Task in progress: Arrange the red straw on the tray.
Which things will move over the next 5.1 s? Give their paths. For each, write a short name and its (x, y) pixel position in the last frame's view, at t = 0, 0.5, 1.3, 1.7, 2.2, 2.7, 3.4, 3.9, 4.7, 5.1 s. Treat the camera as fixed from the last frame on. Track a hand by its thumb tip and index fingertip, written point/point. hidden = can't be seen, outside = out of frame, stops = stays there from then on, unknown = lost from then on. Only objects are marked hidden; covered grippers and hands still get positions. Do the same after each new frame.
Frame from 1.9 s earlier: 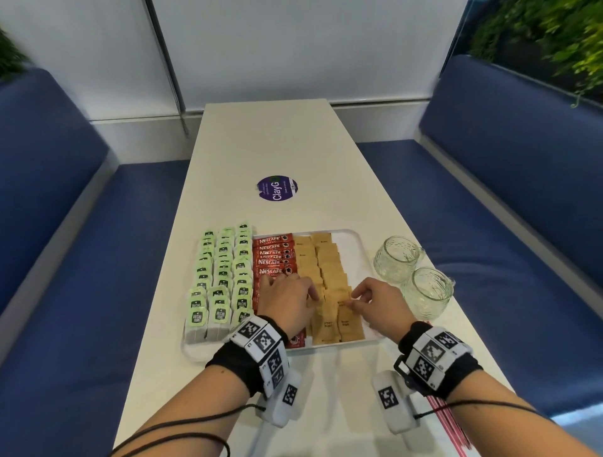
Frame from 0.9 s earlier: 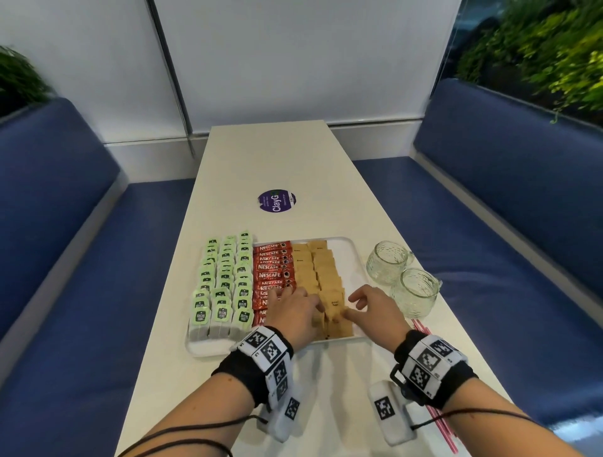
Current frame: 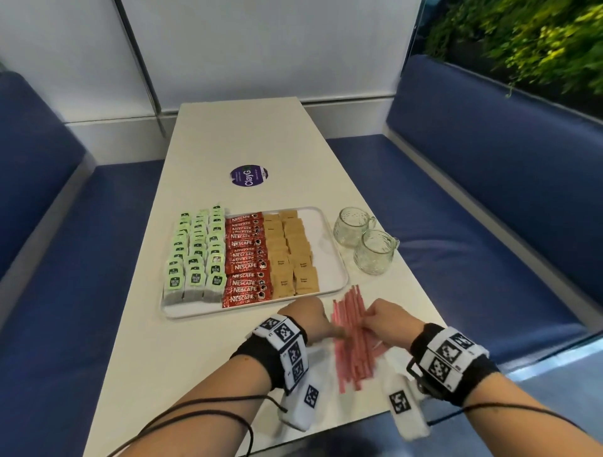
bunch of red straws: hidden hidden (288, 306) (292, 294) (285, 283) (239, 237) (248, 236) (268, 248) (270, 241) (266, 236)
bunch of red straws: (352, 337) (305, 318) (289, 330) (291, 324) stops
left hand: (347, 331)/(322, 340) (285, 328)/(299, 310) (281, 316)/(272, 305) (279, 297)/(276, 293) (288, 297)/(279, 298) (246, 223)/(254, 231) (259, 225)/(262, 235) (281, 252)/(276, 263) (264, 247)/(259, 248) (243, 214)/(264, 223)
right hand: (363, 322)/(365, 332) (318, 311)/(322, 301) (289, 314)/(291, 306) (288, 299)/(291, 297) (281, 286)/(284, 287) (256, 278)/(269, 200) (246, 275)/(248, 198) (273, 206)/(261, 209) (290, 221)/(303, 240) (278, 208)/(287, 230)

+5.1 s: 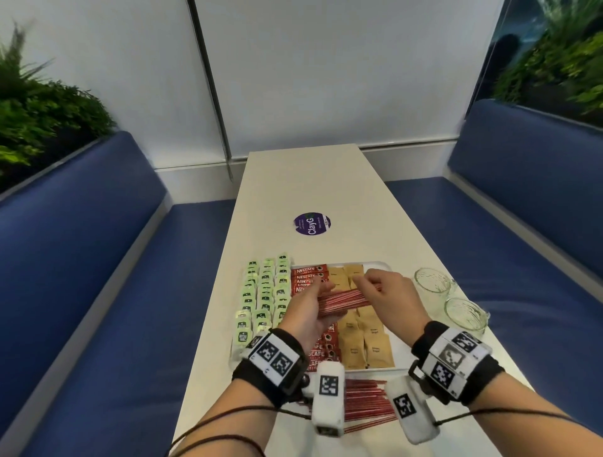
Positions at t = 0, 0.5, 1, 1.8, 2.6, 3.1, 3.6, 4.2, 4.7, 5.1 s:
bunch of red straws: (341, 302) (346, 287) (337, 281) (321, 271) (343, 291) (357, 290) (387, 266) (384, 282) (379, 285) (374, 294)
left hand: (318, 276)/(337, 286) (362, 298)/(355, 310) (355, 286)/(349, 296) (339, 264)/(340, 279) (357, 299)/(350, 311) (365, 306)/(370, 312) (371, 279)/(369, 267) (384, 300)/(372, 269) (379, 300)/(365, 269) (373, 305)/(364, 271)
right hand: (356, 274)/(364, 298) (360, 239)/(351, 252) (345, 253)/(341, 231) (321, 324)/(326, 248) (353, 263)/(340, 253) (347, 289)/(342, 292) (381, 255)/(387, 263) (374, 272)/(383, 276) (382, 266)/(386, 275) (379, 276)/(370, 270)

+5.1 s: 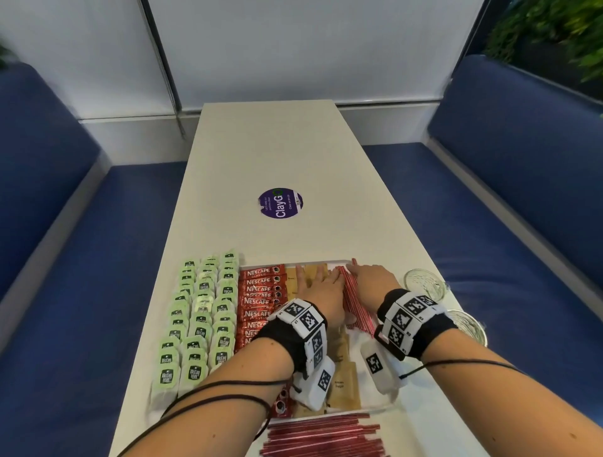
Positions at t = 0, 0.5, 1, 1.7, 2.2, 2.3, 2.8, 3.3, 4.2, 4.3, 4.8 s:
bunch of red straws: (354, 298) (355, 298) (357, 301) (356, 294) (357, 292) (358, 291) (359, 292) (356, 290) (368, 335) stops
bunch of red straws: (322, 437) (322, 437) (322, 437) (322, 437) (322, 437) (322, 437) (322, 437) (322, 437) (322, 437) (322, 437) (337, 441)
left hand: (354, 314)/(343, 270) (358, 329)/(343, 280) (354, 327)/(344, 276) (354, 319)/(346, 274) (345, 320)/(345, 273) (339, 315)/(345, 273) (347, 319)/(338, 269) (350, 320)/(346, 271) (324, 375)/(329, 371) (325, 408)/(328, 406) (308, 448)/(318, 425)
right hand: (361, 278)/(349, 267) (359, 285)/(353, 269) (374, 350)/(355, 281) (368, 341)/(355, 273) (364, 318)/(368, 275) (359, 316)/(369, 275) (359, 317)/(370, 276) (358, 312)/(356, 278) (366, 383)/(345, 380) (361, 417)/(347, 419) (364, 449)/(340, 421)

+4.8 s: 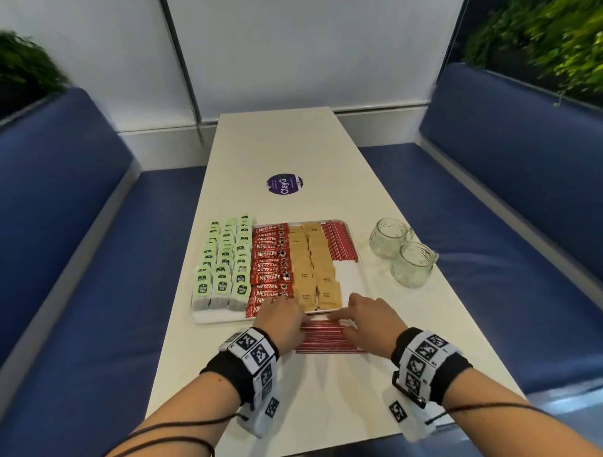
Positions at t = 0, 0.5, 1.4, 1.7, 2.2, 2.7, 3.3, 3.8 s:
bunch of red straws: (326, 337) (326, 335) (329, 329) (328, 326) (328, 324) (329, 325) (329, 324) (330, 312)
left hand: (302, 326)/(310, 318) (300, 321)/(300, 311) (311, 332)/(312, 321) (320, 334)/(311, 323) (322, 331)/(317, 312) (315, 334)/(312, 322) (313, 336)/(309, 327) (324, 324)/(319, 317)
right hand: (341, 321)/(325, 311) (339, 316)/(328, 297) (332, 337)/(330, 323) (335, 331)/(336, 326) (331, 328)/(333, 318) (338, 341)/(336, 329) (326, 333)/(331, 323) (324, 328)/(326, 316)

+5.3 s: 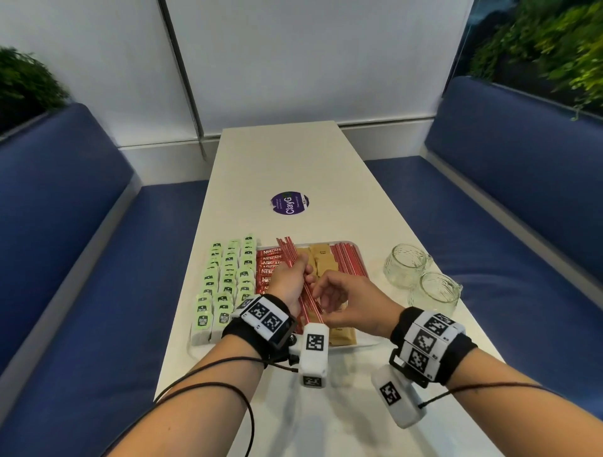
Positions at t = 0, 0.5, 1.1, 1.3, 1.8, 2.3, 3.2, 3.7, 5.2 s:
bunch of red straws: (301, 281) (296, 278) (304, 278) (312, 278) (322, 291) (337, 292) (326, 290) (327, 287) (316, 277)
left hand: (305, 253)/(309, 266) (299, 248)/(307, 268) (314, 259)/(320, 270) (331, 268)/(328, 271) (344, 289)/(333, 299) (329, 300)/(329, 290) (340, 284)/(332, 298) (335, 304)/(326, 314) (326, 290)/(334, 295)
right hand: (318, 320)/(315, 301) (307, 325)/(302, 289) (310, 318)/(310, 264) (314, 326)/(317, 252) (334, 250)/(325, 243) (340, 270)/(343, 294) (339, 267)/(351, 289) (350, 244)/(333, 242) (308, 292)/(322, 233)

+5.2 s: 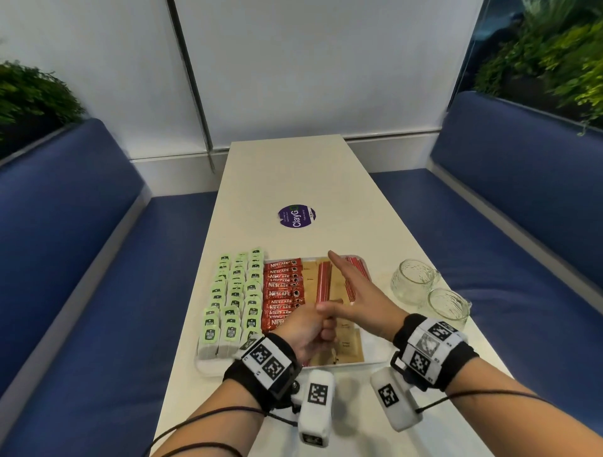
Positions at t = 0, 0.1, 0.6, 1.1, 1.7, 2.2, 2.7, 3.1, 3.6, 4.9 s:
bunch of red straws: (323, 292) (330, 293) (345, 282) (373, 311) (373, 330) stops
left hand: (334, 306)/(342, 311) (344, 310)/(341, 321) (361, 302)/(357, 313) (373, 323)/(356, 286) (374, 329)/(347, 282) (366, 326)/(353, 290) (360, 322)/(342, 307) (363, 327)/(339, 313) (357, 327)/(339, 314) (379, 349)/(362, 291)
right hand: (316, 308)/(329, 249) (318, 294)/(331, 248) (332, 274)/(337, 284) (365, 294)/(371, 306) (366, 305)/(377, 293) (369, 320)/(367, 293) (367, 319)/(367, 291) (371, 320)/(374, 298) (371, 318)/(374, 298) (372, 340)/(365, 300)

